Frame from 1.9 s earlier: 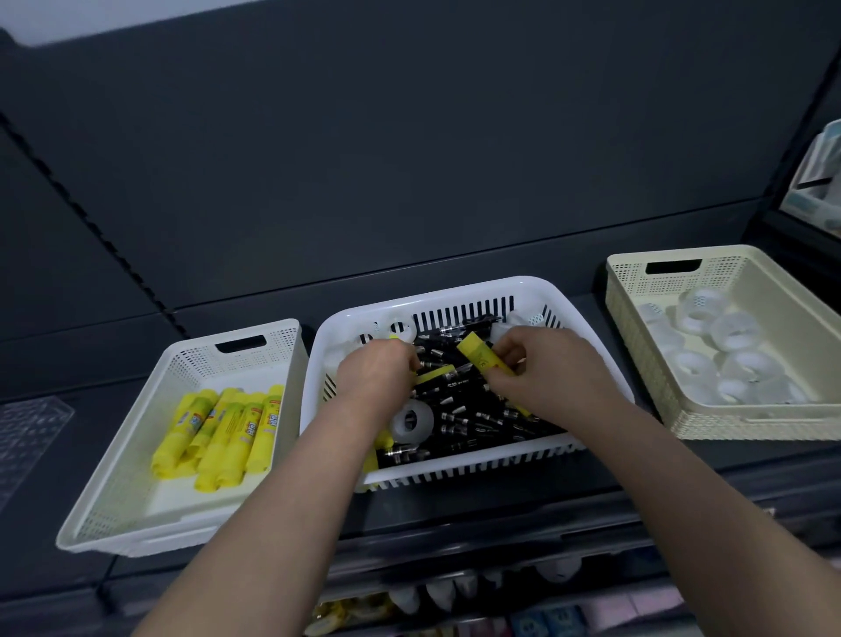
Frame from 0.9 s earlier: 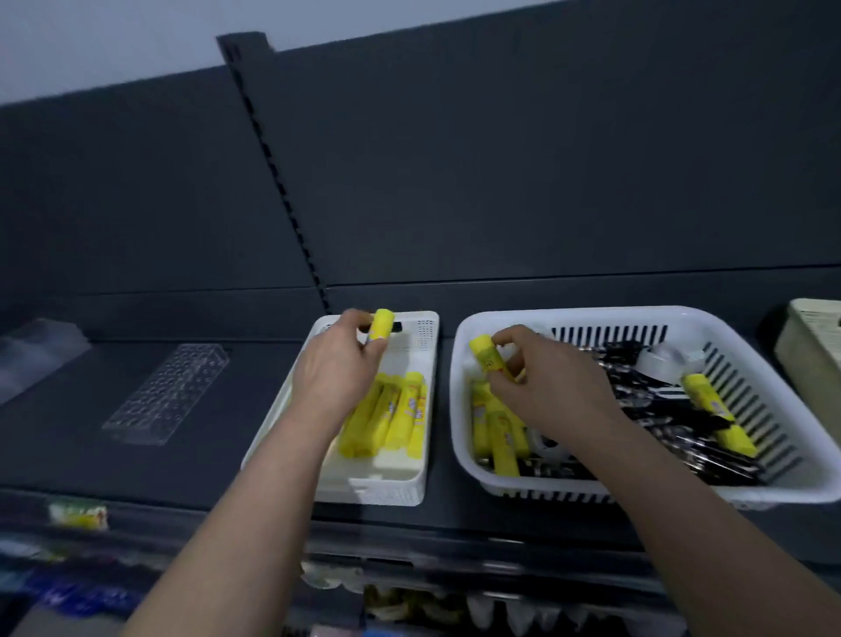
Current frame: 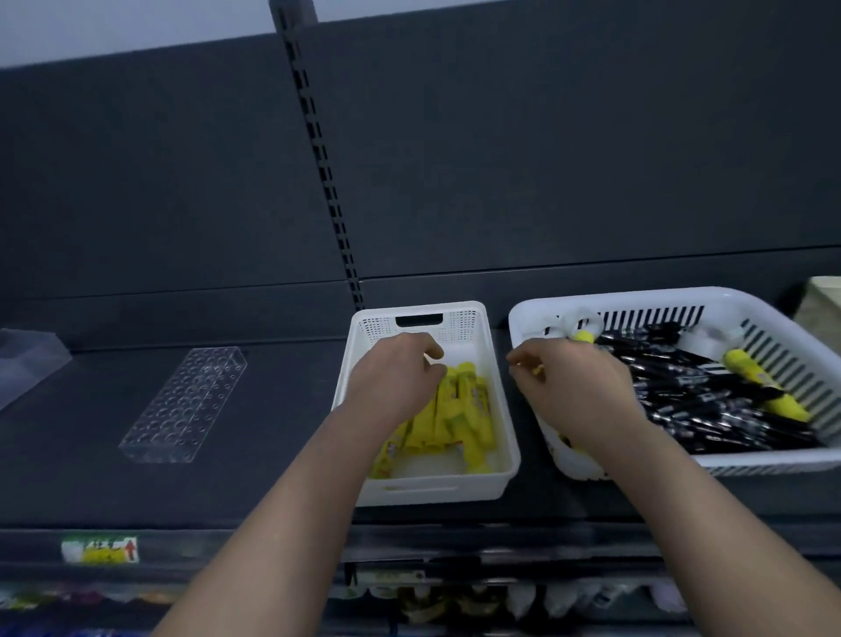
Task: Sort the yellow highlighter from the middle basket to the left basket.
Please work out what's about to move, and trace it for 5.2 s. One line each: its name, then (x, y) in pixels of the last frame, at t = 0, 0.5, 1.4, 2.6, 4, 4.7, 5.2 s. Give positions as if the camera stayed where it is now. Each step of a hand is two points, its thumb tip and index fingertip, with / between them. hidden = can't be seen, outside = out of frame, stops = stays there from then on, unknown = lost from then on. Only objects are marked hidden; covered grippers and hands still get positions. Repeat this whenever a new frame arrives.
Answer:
yellow highlighter stick: (582, 339) (582, 339) (564, 302) (551, 310) hidden hidden hidden
yellow highlighter stick: (588, 371) (588, 371) (576, 362) (604, 328) (481, 386) hidden hidden
white translucent tape roll: (620, 419) (620, 419) (620, 419) (620, 419) hidden (619, 406) (690, 373)
left hand: (437, 357)/(442, 346) (535, 353)/(540, 342) (543, 316)/(531, 308) (536, 322)/(523, 314) (443, 357)/(442, 354) (565, 333)/(562, 332) (576, 324)/(580, 302)
right hand: (521, 354)/(507, 351) (645, 366)/(625, 360) (606, 362)/(597, 366) (607, 309)/(607, 281) (533, 369)/(514, 360) (635, 379)/(630, 381) (707, 351)/(685, 334)

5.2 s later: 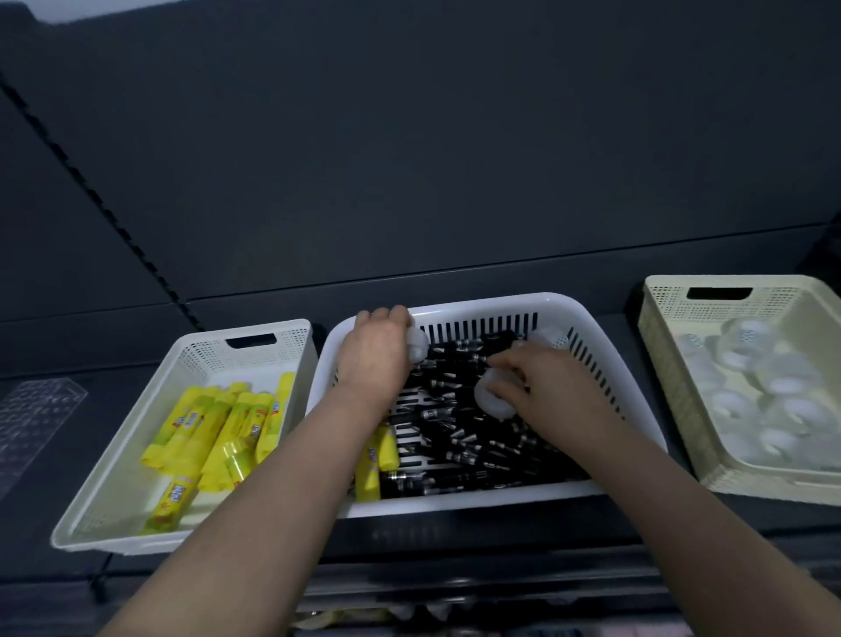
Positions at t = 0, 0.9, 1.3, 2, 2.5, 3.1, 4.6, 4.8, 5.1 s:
white translucent tape roll: (498, 393) (770, 339) hidden hidden hidden hidden hidden hidden hidden
white translucent tape roll: (414, 344) (713, 339) hidden hidden hidden hidden hidden hidden hidden
white translucent tape roll: (530, 355) (530, 355) (530, 355) (530, 358) (501, 342) (489, 355) hidden hidden hidden
white translucent tape roll: (374, 355) (374, 355) (374, 355) (374, 355) (389, 367) (416, 316) hidden hidden hidden
left hand: (394, 343)/(402, 318) (713, 314)/(700, 303) (756, 330)/(733, 329) (467, 358)/(466, 346) (366, 350)/(373, 340) (395, 321)/(392, 298) (546, 342)/(553, 338) (537, 366)/(540, 361) (531, 346)/(561, 316)
right hand: (498, 373)/(487, 353) (796, 349)/(784, 338) outside/(818, 321) (568, 349)/(540, 334) (512, 345)/(499, 329) (490, 355)/(485, 329) (652, 365)/(618, 352) (624, 372)/(597, 355) (623, 374)/(600, 358)

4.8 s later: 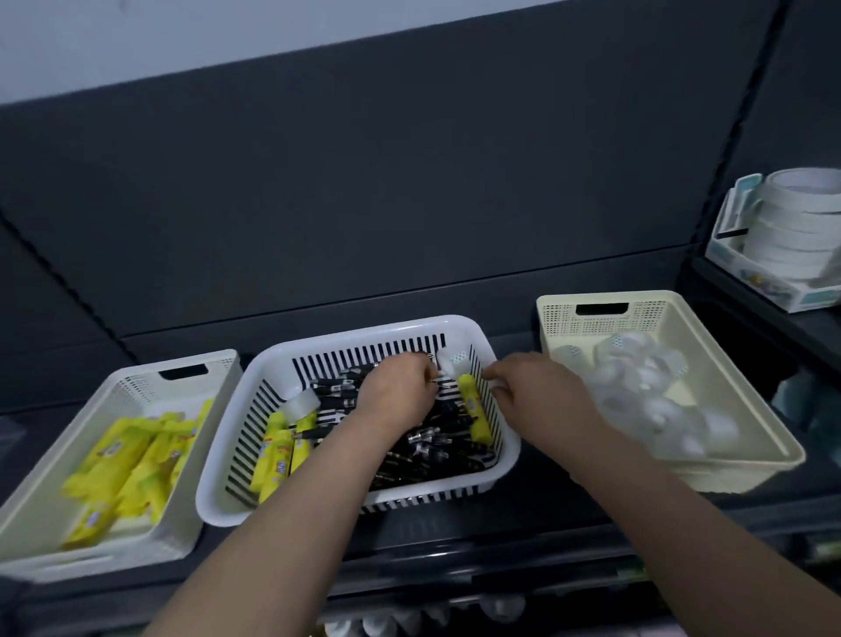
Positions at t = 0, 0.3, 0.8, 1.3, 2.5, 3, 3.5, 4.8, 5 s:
yellow highlighter stick: (474, 408) (474, 408) (474, 408) (474, 408) (474, 408) (474, 408) (475, 410) (204, 393) (187, 390)
yellow highlighter stick: (277, 465) (277, 465) (277, 465) (277, 465) (277, 465) (277, 465) (277, 465) (277, 463) (276, 429)
white translucent tape roll: (453, 361) (459, 357) (324, 352) (266, 344) hidden hidden hidden hidden hidden
white translucent tape roll: (301, 406) (301, 406) (301, 406) (297, 372) (643, 340) hidden hidden hidden hidden
left hand: (429, 379)/(435, 375) (429, 362)/(458, 334) (305, 340)/(302, 332) (246, 330)/(242, 324) (593, 324)/(590, 318) (434, 342)/(445, 337) (461, 384)/(455, 381) (218, 376)/(224, 373) (203, 363)/(213, 360)
right hand: (494, 380)/(477, 366) (493, 381)/(479, 369) (359, 386)/(348, 375) (300, 377)/(293, 359) (660, 350)/(639, 332) (533, 356)/(517, 350) (496, 388)/(504, 390) (246, 473)/(279, 431) (250, 421)/(268, 382)

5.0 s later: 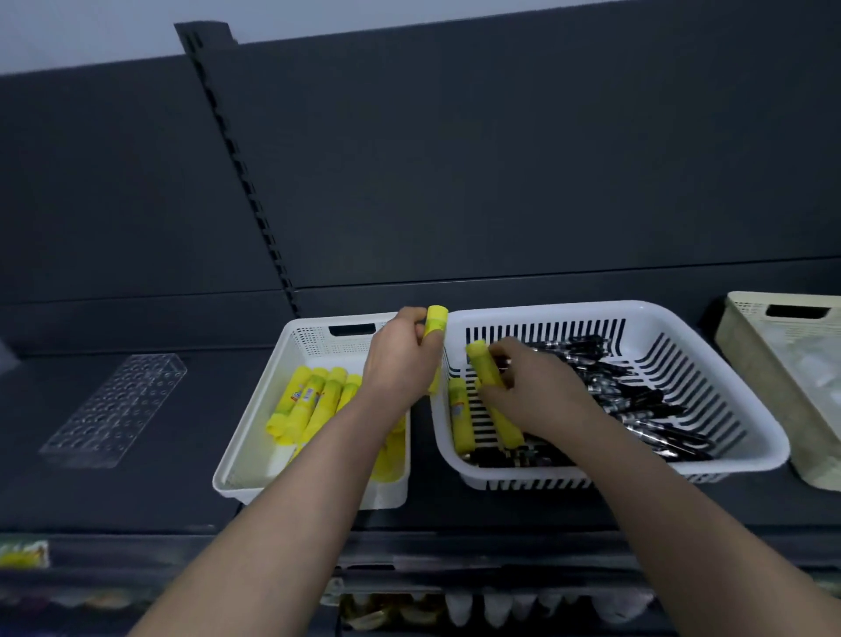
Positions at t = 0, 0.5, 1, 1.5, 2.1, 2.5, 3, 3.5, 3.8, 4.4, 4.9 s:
yellow highlighter stick: (434, 341) (316, 381) hidden hidden hidden hidden hidden hidden hidden hidden hidden
yellow highlighter stick: (494, 393) (390, 362) (358, 381) (358, 381) (358, 381) (358, 381) hidden hidden hidden hidden hidden
yellow highlighter stick: (498, 409) (498, 409) (498, 409) (498, 409) (548, 366) (570, 352) (442, 363) (381, 363) (363, 392) hidden hidden
yellow highlighter stick: (461, 415) (461, 415) (461, 415) (461, 415) (465, 435) (502, 367) (354, 355) (310, 406) hidden hidden hidden
left hand: (437, 318)/(435, 317) (317, 371)/(314, 365) (325, 334)/(335, 326) (456, 339)/(461, 330) (472, 376)/(481, 372) (495, 381)/(499, 375) (346, 363)/(339, 362) (309, 356)/(317, 362) (304, 351)/(320, 339) (435, 360)/(447, 346) (547, 402)/(527, 406)
right hand: (479, 381)/(486, 345) (375, 353)/(378, 307) (382, 345)/(386, 357) (532, 381)/(522, 375) (558, 380)/(568, 356) (582, 369)/(583, 350) (453, 374)/(450, 360) (381, 370)/(386, 355) (361, 371)/(379, 388) (543, 399)/(540, 390) (642, 424)/(645, 455)

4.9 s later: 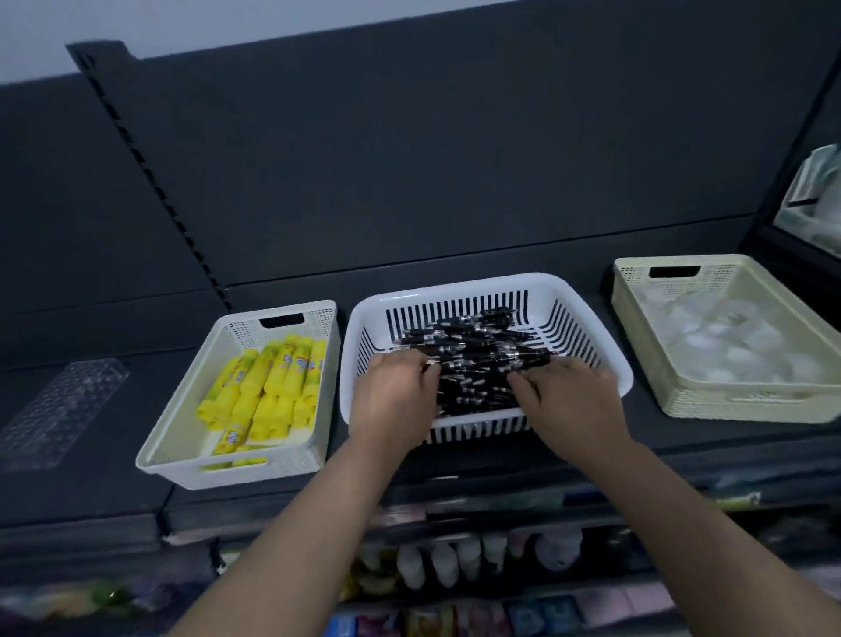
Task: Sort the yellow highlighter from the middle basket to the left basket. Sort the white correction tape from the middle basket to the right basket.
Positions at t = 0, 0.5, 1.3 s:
cream plastic basket: (725, 339) (725, 339) (667, 349)
left hand: (435, 362)/(424, 370) (427, 349)/(431, 341) (629, 327)/(626, 315)
right hand: (513, 373)/(525, 401) (515, 363)/(520, 377) (757, 341)/(771, 315)

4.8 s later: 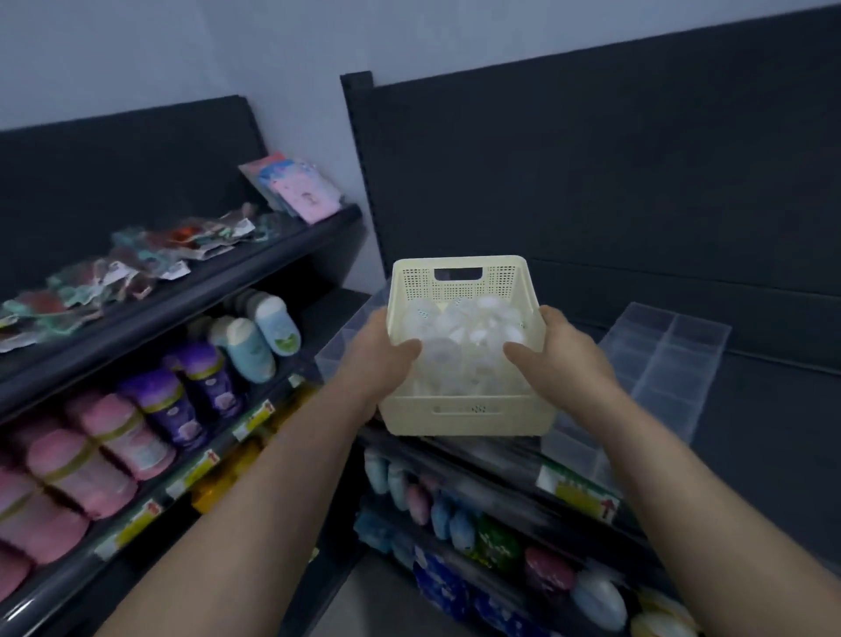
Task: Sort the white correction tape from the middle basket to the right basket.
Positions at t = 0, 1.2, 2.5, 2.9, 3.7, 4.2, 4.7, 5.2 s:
cream plastic basket: (464, 345) (481, 341) stops
clear divided organizer tray: (352, 339) (390, 337) (369, 323) stops
white translucent tape roll: hidden hidden hidden (436, 289) (404, 276) (395, 271) (384, 266) (391, 265)
white translucent tape roll: hidden hidden (446, 341) (446, 340) (414, 267) (388, 267) (386, 270) (383, 273)
left hand: (412, 337)/(399, 311) (393, 329)/(401, 308) (445, 321)/(458, 313) (433, 285)/(443, 277) (394, 271)/(408, 267) (371, 259)/(383, 256) (381, 253)/(397, 250) (460, 296)/(472, 292)
right hand: (510, 339)/(527, 314) (427, 324)/(430, 326) (474, 325)/(473, 314) (451, 342)/(444, 316) (424, 271)/(428, 257) (397, 267)/(401, 256) (419, 264)/(414, 257) (508, 326)/(505, 319)

